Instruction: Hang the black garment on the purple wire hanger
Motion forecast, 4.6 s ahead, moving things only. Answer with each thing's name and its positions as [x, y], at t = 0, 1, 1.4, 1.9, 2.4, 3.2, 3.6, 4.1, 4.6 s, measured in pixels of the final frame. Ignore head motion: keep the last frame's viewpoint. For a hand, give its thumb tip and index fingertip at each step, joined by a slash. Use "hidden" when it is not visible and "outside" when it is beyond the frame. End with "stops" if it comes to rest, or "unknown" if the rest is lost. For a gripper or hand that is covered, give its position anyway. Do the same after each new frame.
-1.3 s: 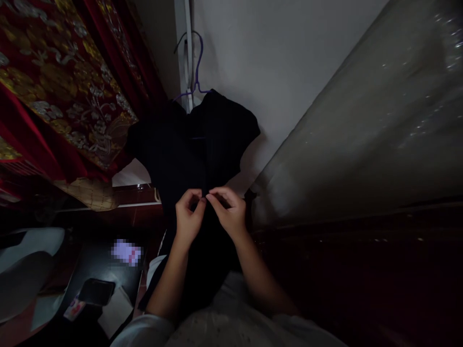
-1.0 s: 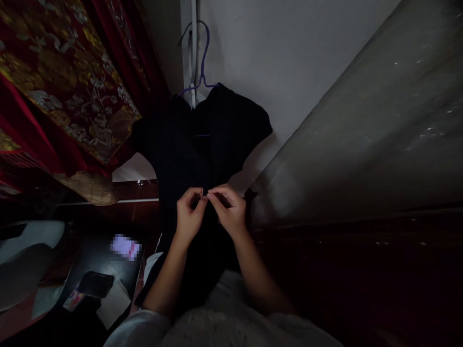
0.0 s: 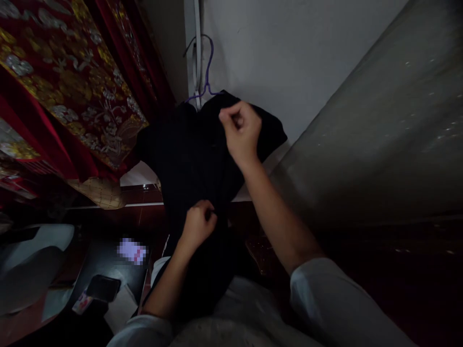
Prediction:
black garment: [200, 188] [211, 201] [213, 197] [204, 198] [200, 200] [208, 204] [202, 197] [200, 192] [200, 208]
left hand: [214, 214]/[217, 213] [220, 172]/[213, 167] [216, 163]/[213, 166] [200, 145]/[191, 133] [187, 102]/[186, 116] [210, 179]/[203, 187] [206, 154]/[202, 152] [199, 94]/[196, 95] unknown
right hand: [224, 107]/[222, 115] [211, 163]/[205, 165] [212, 146]/[211, 150] [201, 151]/[205, 153] [202, 165]/[201, 171] [205, 147]/[209, 153] [210, 114]/[209, 117] [210, 143]/[210, 148] [198, 194]/[200, 197]

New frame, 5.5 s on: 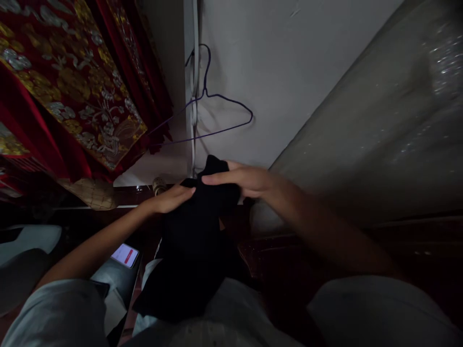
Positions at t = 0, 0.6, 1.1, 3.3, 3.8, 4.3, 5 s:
black garment: [192, 236] [184, 222] [191, 220] [209, 202] [194, 208] [189, 226] [193, 184]
purple wire hanger: [204, 111] [204, 111] [204, 111] [211, 86] [185, 85] [150, 167] [196, 72]
left hand: [194, 186]/[196, 199] [143, 179]/[137, 184] [170, 138]/[176, 134] [185, 132]/[184, 127] [165, 91]/[175, 99] [158, 172]/[161, 182] [184, 173]/[192, 149]
right hand: [200, 185]/[199, 188] [210, 139]/[214, 140] [226, 151]/[224, 148] [283, 138]/[281, 152] [220, 217]/[240, 227] [229, 170]/[221, 154] [271, 81]/[258, 86]

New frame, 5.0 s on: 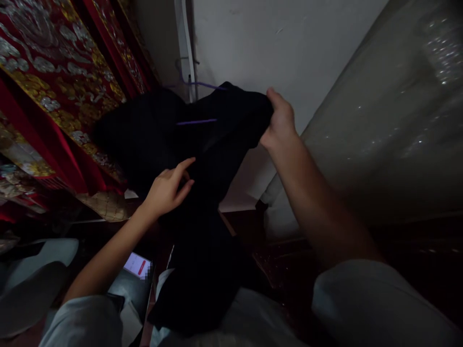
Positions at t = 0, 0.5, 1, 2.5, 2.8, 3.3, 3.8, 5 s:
black garment: [199, 193] [214, 205] [211, 208] [206, 201] [203, 198] [204, 195] [205, 198] [203, 202]
purple wire hanger: [194, 92] [206, 107] [200, 115] [196, 118] stops
left hand: [190, 182]/[195, 160] [214, 195]/[216, 188] [208, 195]/[207, 194] [210, 210]/[190, 194] [209, 208]/[205, 207] [206, 208]/[205, 209] [212, 209]/[212, 209] [159, 184]/[163, 185]
right hand: [265, 92]/[253, 98] [306, 102]/[295, 108] [274, 129]/[274, 129] [208, 181]/[214, 188] [206, 183]/[213, 190] [206, 208]/[212, 212] [213, 135]/[218, 140] [210, 188]/[213, 194]

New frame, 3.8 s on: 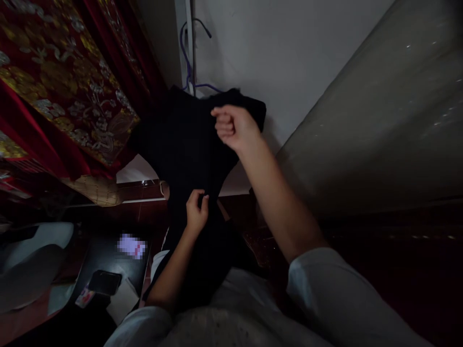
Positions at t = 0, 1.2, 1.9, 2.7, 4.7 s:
black garment: [199, 183] [197, 187] [200, 222] [189, 209] [196, 188]
left hand: [206, 194]/[206, 194] [151, 169]/[155, 169] [200, 153]/[209, 148] [159, 173]/[152, 176] [140, 104]/[142, 109]
right hand: [210, 111]/[216, 118] [205, 172]/[208, 178] [194, 175]/[192, 166] [212, 120]/[214, 125] unknown

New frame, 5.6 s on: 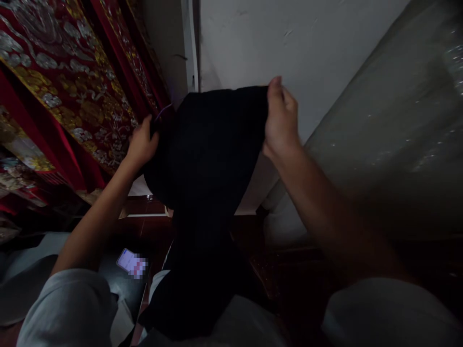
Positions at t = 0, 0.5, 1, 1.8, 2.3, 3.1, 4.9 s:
black garment: [203, 198] [190, 242] [188, 248] [194, 210] [200, 210] [198, 207] [198, 213]
purple wire hanger: [166, 108] [157, 147] [174, 173] [199, 115] stops
left hand: [162, 134]/[160, 122] [177, 146]/[181, 140] [196, 174]/[207, 146] [173, 188]/[170, 193] [184, 209]/[183, 209] [171, 212]/[159, 205] unknown
right hand: [271, 71]/[260, 101] [213, 184]/[201, 175] [217, 180]/[208, 158] [228, 161]/[215, 129] [203, 198]/[209, 209] [216, 205]/[211, 209] [199, 191]/[196, 199]

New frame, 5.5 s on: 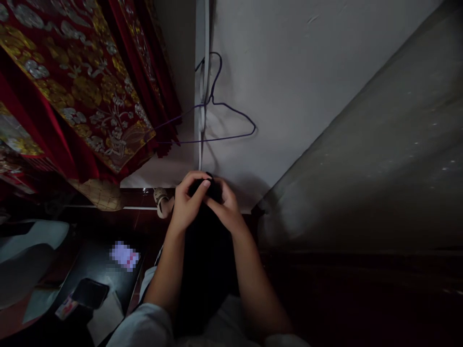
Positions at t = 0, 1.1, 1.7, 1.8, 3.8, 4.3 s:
black garment: [206, 246] [212, 224] [199, 222] [199, 219] [213, 200] [209, 205]
purple wire hanger: [210, 114] [210, 114] [210, 114] [210, 114] hidden [205, 103]
left hand: [209, 181]/[211, 179] [201, 198]/[206, 189] [178, 196]/[172, 190] [174, 189]/[167, 182] [160, 141]/[169, 133] [155, 141]/[159, 140]

